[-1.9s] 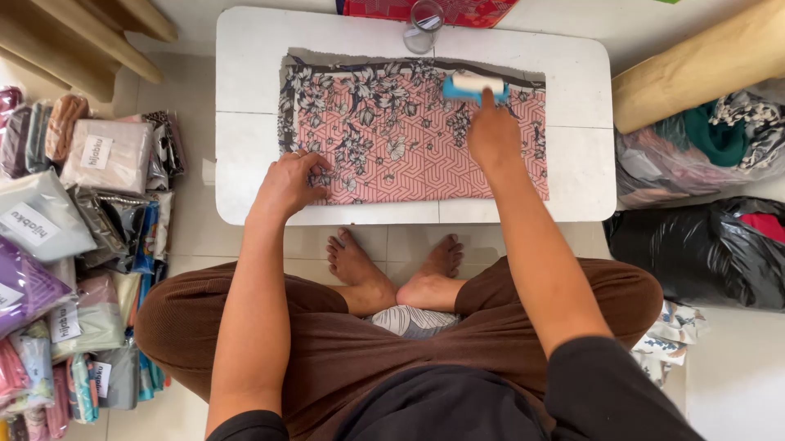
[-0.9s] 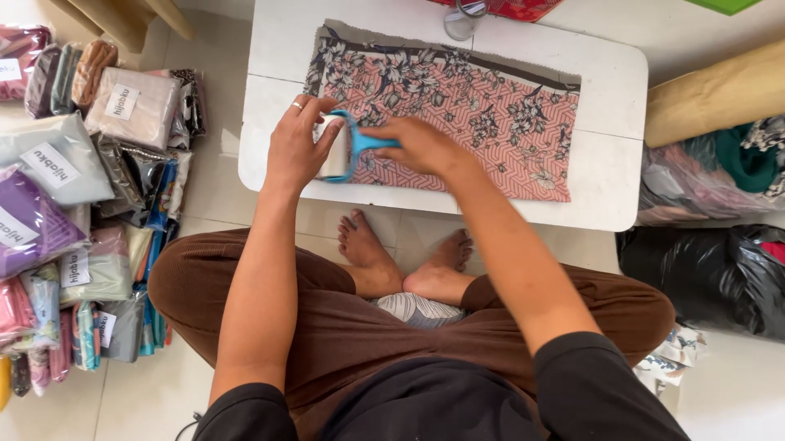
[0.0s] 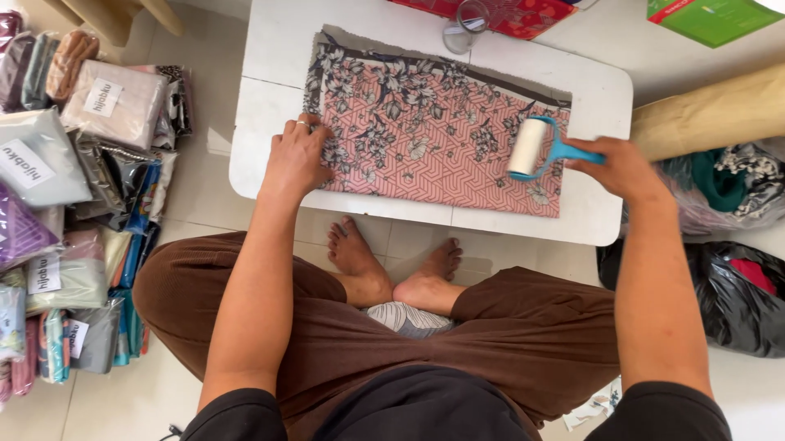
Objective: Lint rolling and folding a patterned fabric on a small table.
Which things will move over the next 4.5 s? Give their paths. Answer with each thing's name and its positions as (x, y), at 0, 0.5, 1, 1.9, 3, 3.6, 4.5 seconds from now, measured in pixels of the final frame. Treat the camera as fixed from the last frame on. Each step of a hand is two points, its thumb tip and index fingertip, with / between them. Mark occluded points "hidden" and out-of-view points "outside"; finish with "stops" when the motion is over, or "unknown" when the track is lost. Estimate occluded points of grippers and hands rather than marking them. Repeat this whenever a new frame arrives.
pink floral patterned fabric: (437, 132) (437, 132) (437, 132) (437, 132) (437, 132) (432, 134) (445, 177)
blue lint roller: (541, 148) (313, 75) (507, 108) (322, 42) outside outside outside
left hand: (325, 177)/(327, 136) (328, 177)/(327, 159) (331, 172)/(326, 160) (330, 175)/(330, 152) (330, 192)/(341, 153) (319, 171)/(320, 167) (312, 61)/(324, 50)
right hand: (571, 166)/(568, 142) (345, 91)/(335, 67) (535, 124)/(532, 103) (345, 61)/(334, 39) (757, 7)/outside (519, 213)/(522, 189) (598, 127)/(597, 114)

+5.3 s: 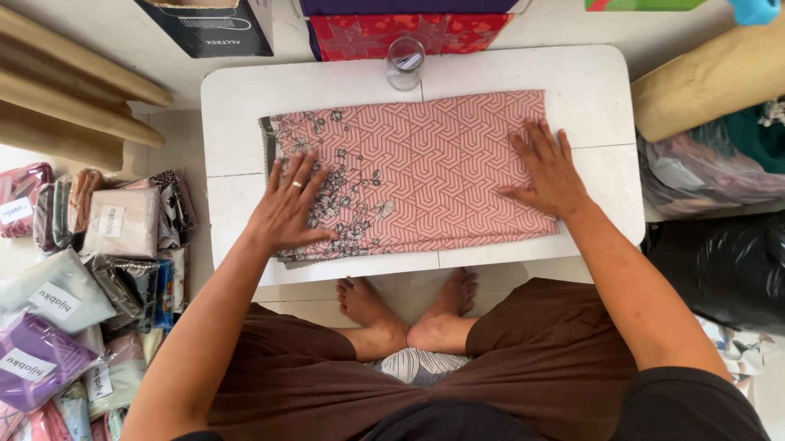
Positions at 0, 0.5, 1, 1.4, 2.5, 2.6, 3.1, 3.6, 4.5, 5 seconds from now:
blue lint roller: (753, 9) (657, 75) (595, 119) (547, 120) (511, 203) (461, 207) (310, 223) (579, 216) (288, 186) (544, 169)
left hand: (344, 236)/(324, 169) (329, 212)/(311, 181) (335, 226)/(335, 218) (325, 222)/(326, 206) (317, 231)/(318, 225) (313, 226)/(312, 217) (281, 206)/(289, 189) (309, 230)/(299, 195) (307, 241)/(276, 194) (321, 223)/(280, 198)
right hand: (498, 192)/(513, 135) outside (606, 154)/(615, 122) (554, 142)/(557, 119) (560, 196)/(538, 182) (510, 200)/(489, 186) (350, 220)/(323, 204) (627, 218)/(613, 197) (326, 184)/(312, 164) (587, 175)/(576, 152)

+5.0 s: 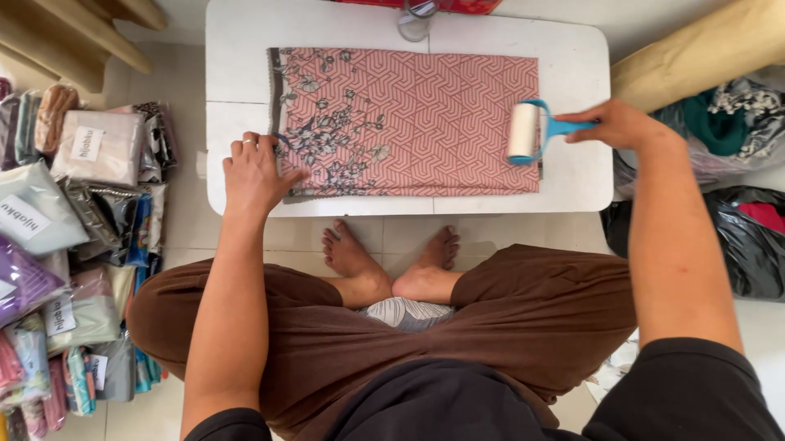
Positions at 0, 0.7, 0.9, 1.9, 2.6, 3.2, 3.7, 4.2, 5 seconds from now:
blue lint roller: (535, 131) (517, 84) (509, 46) (379, 95) (432, 69) (546, 102) (303, 110) (429, 100) (463, 134)
left hand: (311, 173)/(269, 144) (313, 182)/(309, 155) (311, 183)/(308, 155) (317, 191)/(313, 161) (314, 181)/(306, 155) (317, 175)/(314, 154) (295, 178)/(289, 162) (306, 181)/(302, 172) (296, 161)/(295, 152)
right hand: (569, 144)/(560, 123) (528, 113)/(538, 91) (518, 70)/(529, 53) (407, 98)/(392, 79) (467, 75)/(449, 51) (578, 120)/(577, 94) (476, 105)/(466, 78) (456, 100)/(442, 80) (492, 137)/(479, 121)

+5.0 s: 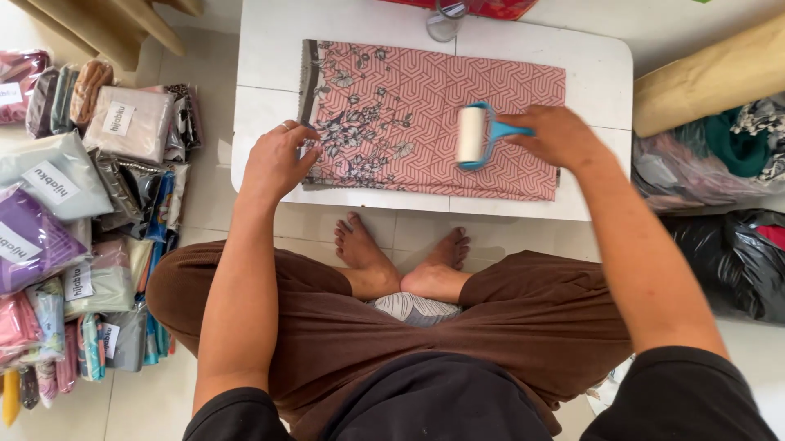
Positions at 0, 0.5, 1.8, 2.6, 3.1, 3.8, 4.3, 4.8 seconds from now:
pink floral patterned fabric: (432, 120) (432, 120) (432, 120) (432, 120) (432, 120) (432, 120) (423, 130) (425, 152)
blue lint roller: (482, 135) (324, 127) (381, 154) (523, 160) outside hidden hidden hidden
left hand: (316, 152)/(315, 144) (297, 146)/(296, 109) (290, 134)/(289, 117) (320, 167)/(322, 128) (322, 151)/(317, 126) (311, 87)/(329, 69) (318, 53)/(324, 44) (295, 159)/(312, 150)
right hand: (511, 140)/(499, 123) (353, 137)/(338, 116) (408, 163)/(390, 144) (554, 176)/(543, 154) (766, 49)/outside (555, 76)/(551, 43) (540, 81)/(545, 66) (560, 171)/(555, 164)

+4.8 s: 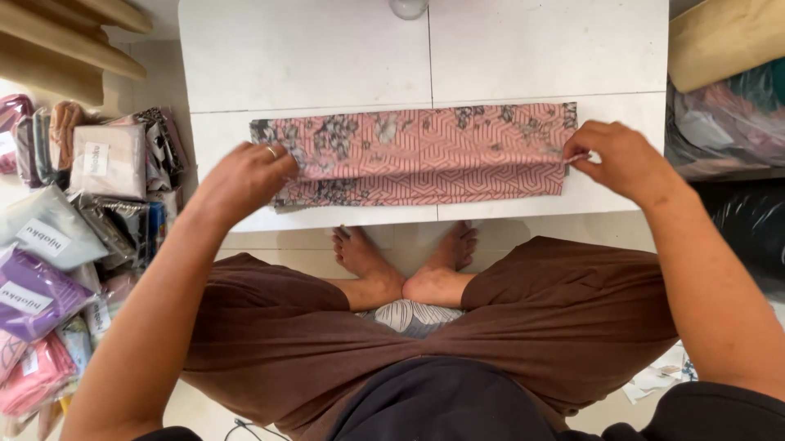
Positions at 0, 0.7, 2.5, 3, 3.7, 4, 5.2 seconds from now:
pink floral patterned fabric: (417, 154) (415, 145) (422, 117) stops
blue lint roller: hidden hidden (423, 106) (542, 102) (495, 84) (591, 103) (285, 134)
left hand: (277, 178)/(294, 167) (291, 131)/(296, 106) unknown
right hand: (578, 164)/(570, 156) (545, 120)/(548, 94) (463, 100)/(442, 68) (606, 117)/(568, 88) (544, 90)/(520, 65) (641, 119)/(622, 92) (311, 128)/(296, 113)

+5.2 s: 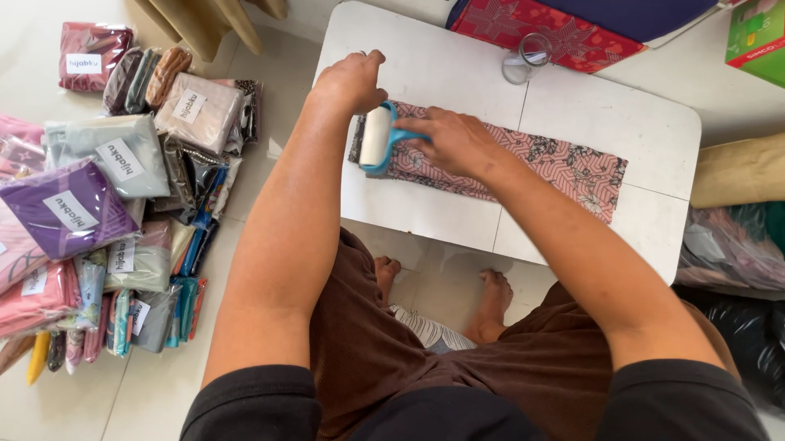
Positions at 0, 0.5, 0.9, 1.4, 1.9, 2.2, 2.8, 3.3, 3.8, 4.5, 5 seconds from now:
blue lint roller: (384, 137) (378, 117) (458, 144) (616, 193) (591, 181) (645, 188) (613, 184) (613, 215) (565, 197) (360, 162) (512, 174)
left hand: (376, 97)/(375, 60) (358, 89)/(379, 60) (364, 128)/(385, 73) (364, 139)/(369, 119) (375, 170)/(395, 113) (380, 174)/(390, 116) (386, 159)/(382, 120) (371, 162)/(382, 117) (354, 167)/(375, 110) (336, 118)/(355, 98) (351, 163)/(361, 118)
right hand: (413, 140)/(398, 123) (401, 120)/(391, 102) (487, 149)/(469, 132) (656, 210)/(641, 188) (631, 196)/(614, 175) (686, 202)/(676, 180) (652, 189)/(654, 195) (650, 207)/(642, 212) (609, 211)/(593, 186) (389, 172)/(378, 147) (532, 176)/(518, 158)

